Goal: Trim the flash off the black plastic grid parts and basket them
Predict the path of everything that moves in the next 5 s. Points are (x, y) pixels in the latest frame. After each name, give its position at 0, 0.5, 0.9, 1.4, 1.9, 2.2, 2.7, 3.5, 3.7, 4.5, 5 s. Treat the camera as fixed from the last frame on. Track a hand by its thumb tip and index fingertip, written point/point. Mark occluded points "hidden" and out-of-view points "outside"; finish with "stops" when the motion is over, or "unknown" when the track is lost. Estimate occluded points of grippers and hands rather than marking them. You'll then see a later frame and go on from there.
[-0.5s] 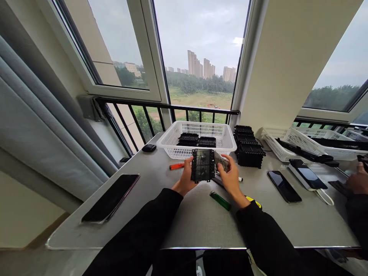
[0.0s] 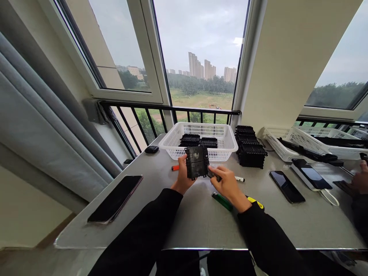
black plastic grid part: (197, 162) (203, 166) (205, 166) (209, 171) (209, 171) (210, 171) (211, 171) (203, 165) (201, 164) (200, 164) (208, 171)
gray sandpaper scrap: (213, 174) (218, 167) (219, 165) (217, 165) (215, 166) (216, 168) (217, 168) (209, 176) (207, 178) (205, 181) (214, 167)
left hand: (189, 154)/(197, 158) (194, 157)/(202, 159) (200, 159)/(209, 157) (207, 161)/(215, 158) (206, 161)/(213, 159) (206, 162)/(213, 158) (206, 161)/(214, 158) (194, 154)/(207, 154) (191, 152)/(204, 150) (189, 153)/(204, 151) (202, 159)/(214, 163)
right hand: (215, 177)/(207, 170) (217, 172)/(210, 163) (220, 169)/(215, 156) (216, 172)/(213, 159) (215, 172)/(213, 160) (215, 172)/(213, 161) (216, 173)/(214, 160) (209, 181)/(207, 168) (208, 183)/(204, 173) (206, 184)/(200, 178) (213, 173)/(210, 160)

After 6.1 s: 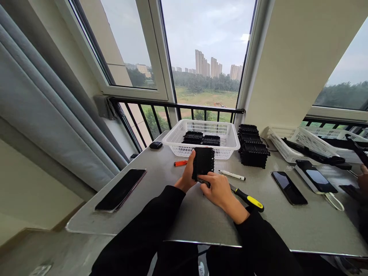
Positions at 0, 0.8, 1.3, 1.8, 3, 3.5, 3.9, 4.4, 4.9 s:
black plastic grid part: (204, 163) (204, 163) (206, 162) (205, 163) (203, 165) (202, 164) (202, 162) (209, 171) (205, 166)
gray sandpaper scrap: (204, 182) (204, 181) (204, 172) (209, 171) (218, 173) (217, 170) (216, 168) (224, 162) (212, 171)
left hand: (195, 149)/(209, 150) (193, 150)/(209, 150) (200, 152)/(210, 162) (202, 154)/(210, 158) (203, 154)/(201, 154) (201, 153)/(200, 153) (200, 153)/(199, 153) (208, 157)/(209, 157) (197, 151)/(201, 156)
right hand: (204, 184)/(198, 180) (206, 183)/(198, 178) (206, 180)/(198, 169) (209, 174)/(203, 162) (219, 174)/(212, 174) (219, 175)/(211, 170) (219, 173)/(211, 166) (225, 164)/(221, 153) (213, 176)/(204, 171)

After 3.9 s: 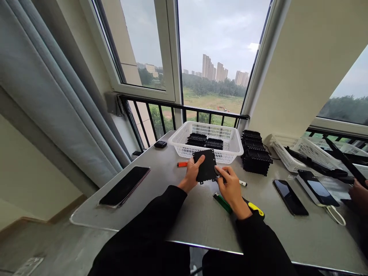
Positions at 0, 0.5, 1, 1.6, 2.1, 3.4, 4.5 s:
black plastic grid part: (205, 166) (212, 175) (208, 170) (213, 176) (208, 168) (212, 175) (217, 160)
gray sandpaper scrap: (219, 172) (229, 166) (216, 175) (226, 167) (213, 186) (222, 169) (232, 169)
left hand: (204, 156)/(202, 156) (212, 161)/(212, 160) (202, 155)/(205, 159) (209, 160)/(212, 164) (199, 154)/(203, 158) (203, 157)/(213, 161) (214, 168)/(209, 155)
right hand: (222, 178)/(215, 170) (229, 169)/(226, 158) (216, 180)/(207, 174) (227, 173)/(222, 159) (214, 185)/(207, 186) (225, 174)/(222, 160) (230, 171)/(231, 164)

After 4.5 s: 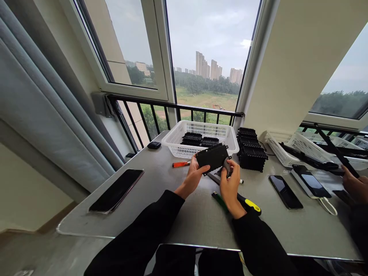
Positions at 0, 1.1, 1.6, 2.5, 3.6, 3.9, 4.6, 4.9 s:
black plastic grid part: (212, 158) (207, 161) (206, 160) (205, 170) (208, 153) (209, 153) (216, 159) (216, 160)
gray sandpaper scrap: (227, 167) (222, 169) (217, 174) (202, 183) stops
white marker pen: (240, 181) (240, 181) (240, 181) (240, 181) (231, 162) (229, 170) stops
left hand: (209, 166)/(205, 153) (212, 169)/(211, 159) (209, 166)/(207, 156) (198, 161)/(197, 159) (205, 160)/(205, 160) (205, 161)/(206, 161) (211, 167)/(213, 165) (211, 167)/(211, 167)
right hand: (226, 169)/(227, 161) (222, 171)/(215, 162) (218, 177)/(210, 172) (212, 173)/(213, 177) (231, 164)/(231, 160) (232, 165)/(227, 158) (220, 168)/(219, 169) (220, 168)/(219, 172)

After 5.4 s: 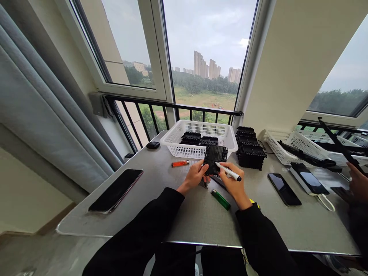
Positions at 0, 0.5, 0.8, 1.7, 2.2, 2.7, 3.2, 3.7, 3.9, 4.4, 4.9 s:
black plastic grid part: (215, 159) (216, 161) (218, 163) (207, 160) (203, 159) (211, 134) (209, 138) (206, 139) (207, 136) stops
white marker pen: (229, 172) (231, 169) (232, 166) (233, 161) (223, 173) (231, 178) stops
left hand: (211, 165)/(210, 167) (212, 165)/(212, 167) (213, 168)/(212, 169) (200, 159)/(201, 165) (197, 155)/(195, 162) (203, 129)/(199, 129) (204, 135)/(202, 134) (203, 136)/(201, 135) (199, 128)/(200, 126) (165, 179)/(168, 173) (166, 206)/(173, 202)
right hand: (221, 169)/(219, 166) (225, 167)/(223, 158) (228, 165)/(225, 156) (231, 167)/(225, 165) (227, 172)/(222, 173) (223, 134)/(219, 135) (213, 136)/(215, 138) (209, 136)/(211, 137) (210, 128)/(212, 129) (256, 155)/(250, 151) (261, 162)/(254, 157)

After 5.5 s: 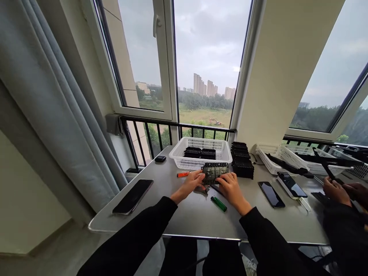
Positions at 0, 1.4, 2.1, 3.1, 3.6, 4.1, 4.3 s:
black plastic grid part: (215, 173) (210, 167) (213, 169) (219, 174) (216, 171) stops
green lighter: (219, 203) (211, 175) (208, 179) (212, 182) (217, 181) (222, 177) (223, 176)
left hand: (207, 174)/(208, 175) (202, 168)/(202, 165) (205, 171)/(204, 169) (210, 177)/(210, 174) (207, 175)/(208, 171) (205, 173)/(204, 169) (205, 173)/(204, 169)
right hand: (221, 184)/(216, 180) (211, 173)/(209, 179) (209, 175)/(206, 181) (212, 176)/(212, 184) (218, 173)/(217, 181) (225, 170)/(224, 177) (225, 169)/(224, 177)

